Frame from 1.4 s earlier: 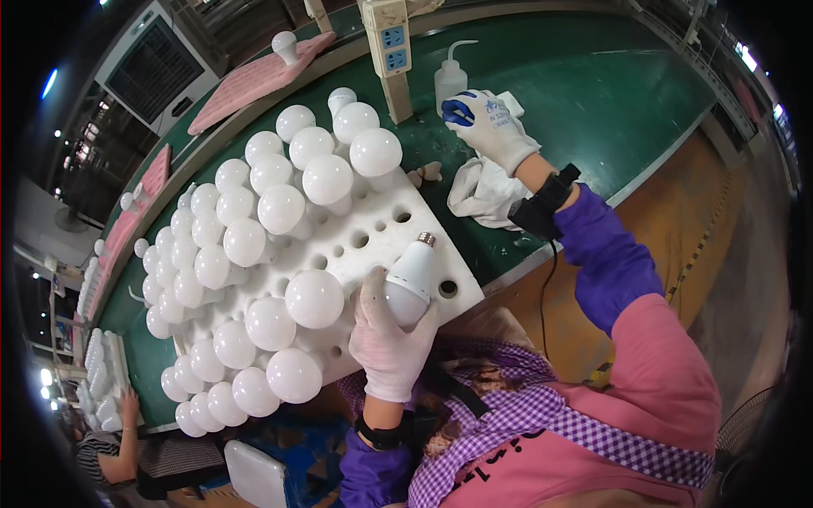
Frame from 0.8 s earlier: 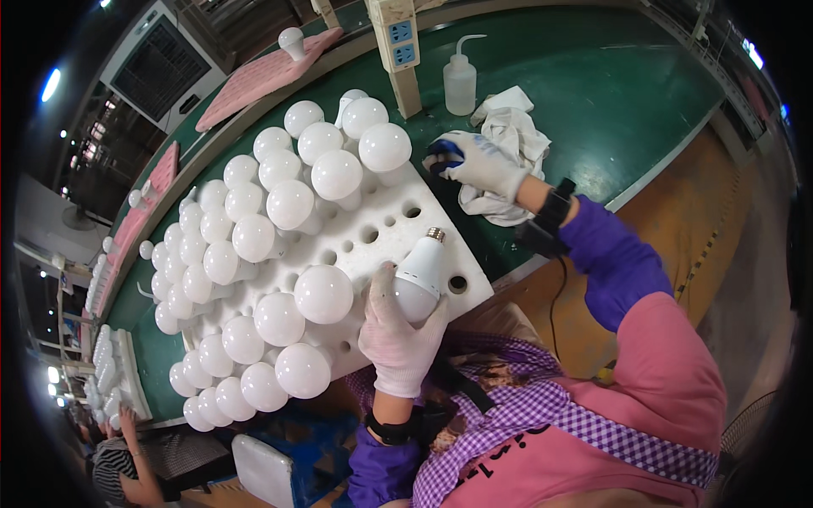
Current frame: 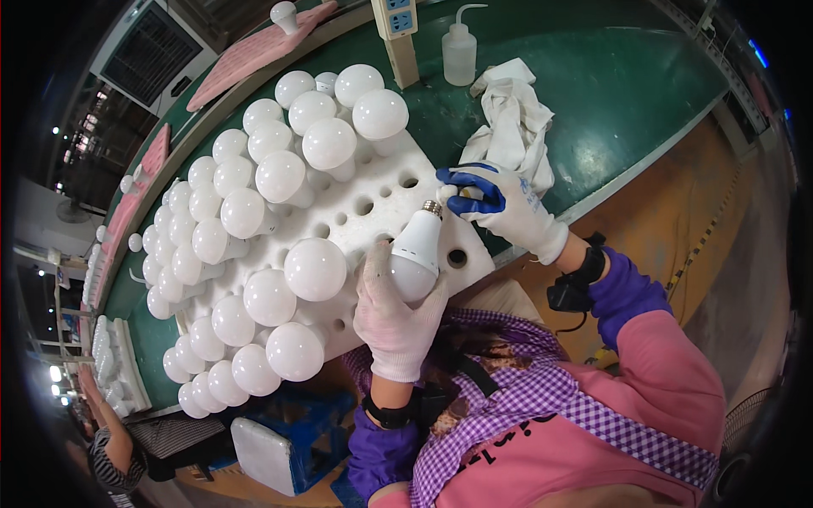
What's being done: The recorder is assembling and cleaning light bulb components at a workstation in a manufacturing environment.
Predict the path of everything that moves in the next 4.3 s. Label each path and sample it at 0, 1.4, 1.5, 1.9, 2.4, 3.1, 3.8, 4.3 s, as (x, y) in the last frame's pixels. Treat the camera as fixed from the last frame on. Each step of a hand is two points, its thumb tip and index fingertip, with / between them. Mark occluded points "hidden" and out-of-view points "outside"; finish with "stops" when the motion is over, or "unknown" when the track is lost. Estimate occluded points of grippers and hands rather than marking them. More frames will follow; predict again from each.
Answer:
white LED bulb: (415, 255) (410, 258) (410, 257) (400, 259) (394, 261) (404, 254) (415, 261) (417, 261)
white cleaning rag: (511, 127) (511, 127) (511, 127) (511, 127) (511, 127) (511, 127) (449, 209) (414, 214)
small tied cloth swab: (457, 193) (421, 231) (424, 230) (460, 173) (467, 180) (429, 101) (454, 108) (454, 108)
left hand: (436, 275)/(382, 240) (438, 275)/(375, 241) (437, 274)/(374, 241) (429, 285)/(361, 248) (426, 293)/(359, 253) (437, 285)/(370, 246) (437, 279)/(382, 239) (443, 276)/(383, 237)
right hand: (453, 210)/(448, 182) (442, 251)/(421, 230) (445, 241)/(424, 219) (471, 193)/(459, 158) (474, 201)/(470, 156) (432, 107)/(426, 85) (468, 242)/(462, 202) (431, 229)/(414, 199)

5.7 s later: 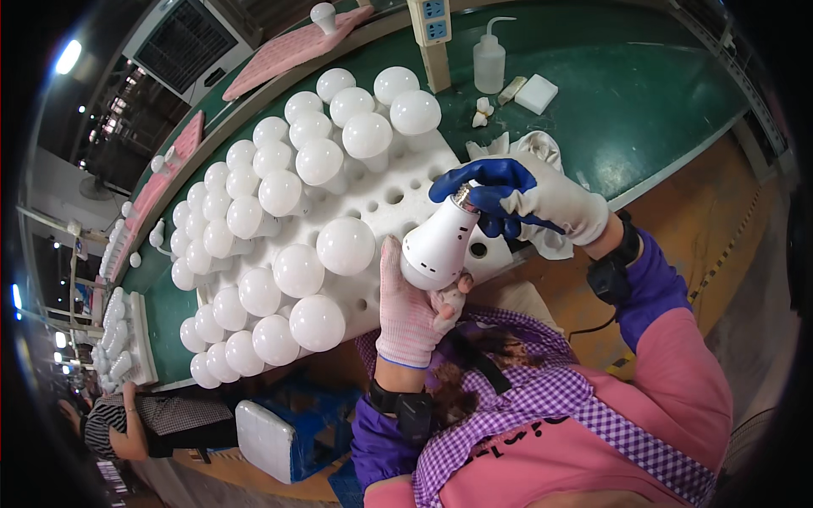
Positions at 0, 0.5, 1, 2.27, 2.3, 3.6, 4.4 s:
small tied cloth swab: (483, 112) (483, 112) (483, 112) (483, 112) (483, 112) (486, 115) (466, 97)
left hand: (381, 236)/(450, 225) (376, 236)/(456, 231) (382, 240)/(446, 226) (455, 278)/(426, 226) (457, 279)/(421, 225) (467, 265)/(445, 238) (459, 267)/(443, 241)
right hand: (471, 197)/(442, 196) (473, 190)/(447, 194) (481, 224)/(454, 187) (497, 249)/(459, 191) (496, 250)/(458, 191) (498, 113)/(490, 96) (483, 86)/(463, 81)

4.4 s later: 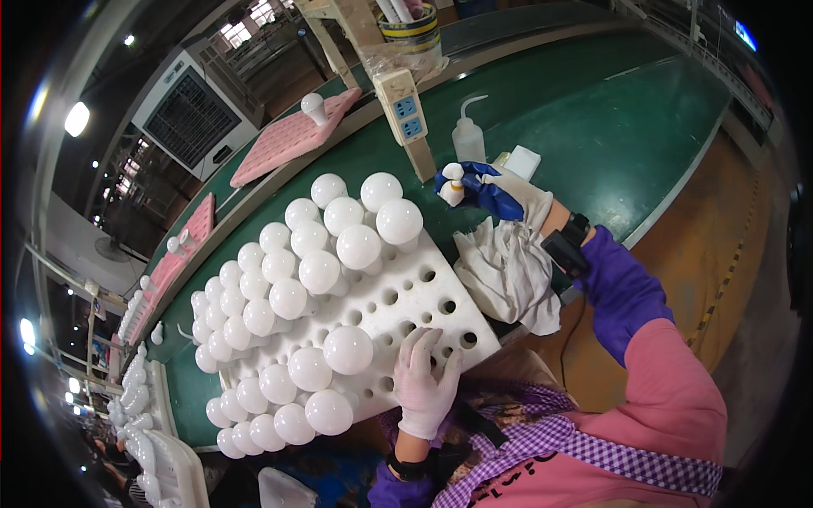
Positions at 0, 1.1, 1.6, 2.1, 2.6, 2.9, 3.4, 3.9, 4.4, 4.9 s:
small tied cloth swab: (452, 184) (456, 219) (459, 221) (468, 222) (472, 186) (470, 182) stops
clear plastic bottle of amber liquid: hidden outside outside outside outside (249, 108) (399, 186) (407, 183) (418, 178) (422, 169)
left hand: (454, 353)/(437, 333) (262, 13)/(253, 18) outside outside (216, 27)/(220, 23) (247, 180)/(235, 150) (362, 250)/(348, 202) (354, 235)/(351, 189) (348, 221)/(351, 177) (339, 206)/(351, 160)
right hand: (464, 176)/(445, 172) (462, 208)/(446, 208) (470, 209)/(454, 210) (477, 209)/(460, 211) (481, 176)/(466, 182) (480, 172)/(469, 176) (474, 194)/(466, 168) (475, 196)/(475, 159) (469, 195)/(470, 155) (469, 189)/(469, 153)

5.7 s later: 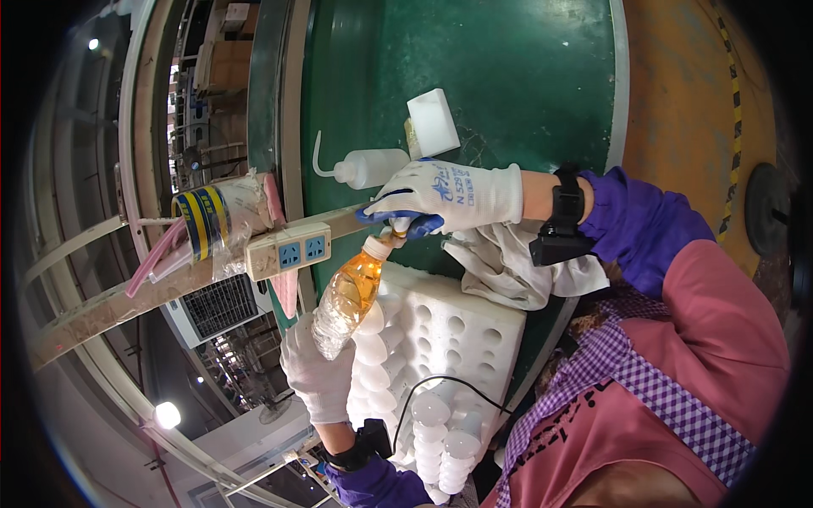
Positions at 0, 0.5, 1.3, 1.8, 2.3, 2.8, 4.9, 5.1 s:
small tied cloth swab: (396, 232) (397, 230) (399, 231) (397, 228) (400, 228) (373, 193) (374, 231) (363, 246)
clear plastic bottle of amber liquid: (349, 297) (348, 297) (343, 296) (338, 296) (340, 291) (324, 298) hidden hidden
left hand: (340, 343)/(310, 316) (338, 341)/(309, 316) (331, 341)/(301, 314) (326, 341)/(296, 313) (328, 336)/(298, 309) (344, 339)/(300, 319) (217, 284)/(215, 278) (344, 331)/(320, 310)
right hand: (405, 232)/(367, 217) (410, 235)/(366, 215) (414, 231)/(369, 210) (414, 227)/(369, 207) (413, 231)/(372, 209) (405, 208)/(379, 185) (441, 226)/(425, 197) (431, 223)/(417, 200)

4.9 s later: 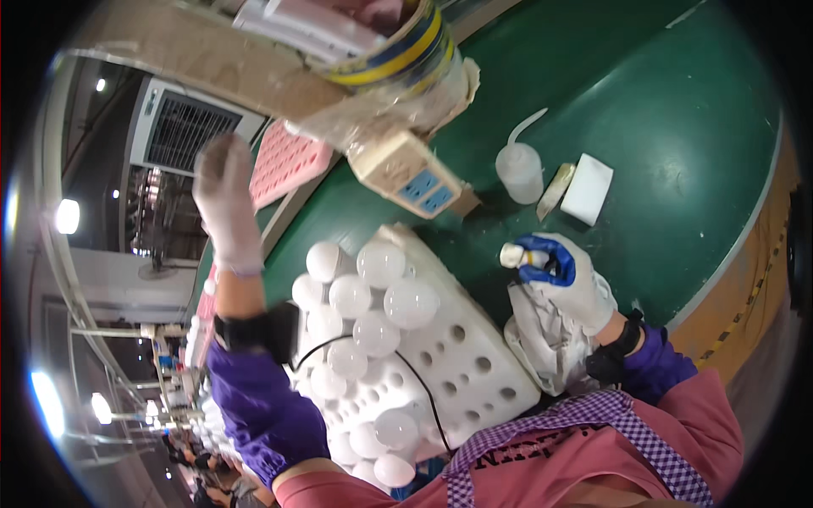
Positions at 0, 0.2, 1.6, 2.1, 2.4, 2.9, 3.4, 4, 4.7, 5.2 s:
small tied cloth swab: (522, 257) (506, 264) (456, 404) (456, 404) hidden hidden hidden hidden hidden hidden
white LED bulb: (412, 304) (412, 304) hidden hidden outside (469, 441) (476, 364) (468, 373) (463, 373) (462, 363)
left hand: (230, 141)/(231, 132) (370, 319)/(360, 278) (252, 398)/(180, 368) (206, 483)/(146, 430) outside/(161, 500) (455, 477)/(430, 426) (480, 395)/(443, 356) (466, 408)/(442, 364) (460, 406)/(436, 367) (462, 394)/(437, 353)
right hand: (522, 277)/(523, 240) (514, 267)/(515, 237) (481, 451)/(461, 442) (479, 486)/(438, 493) (415, 430)/(351, 431) (399, 294)/(374, 281) (384, 281)/(364, 258) (381, 307)/(366, 281) (384, 287)/(374, 251) unknown

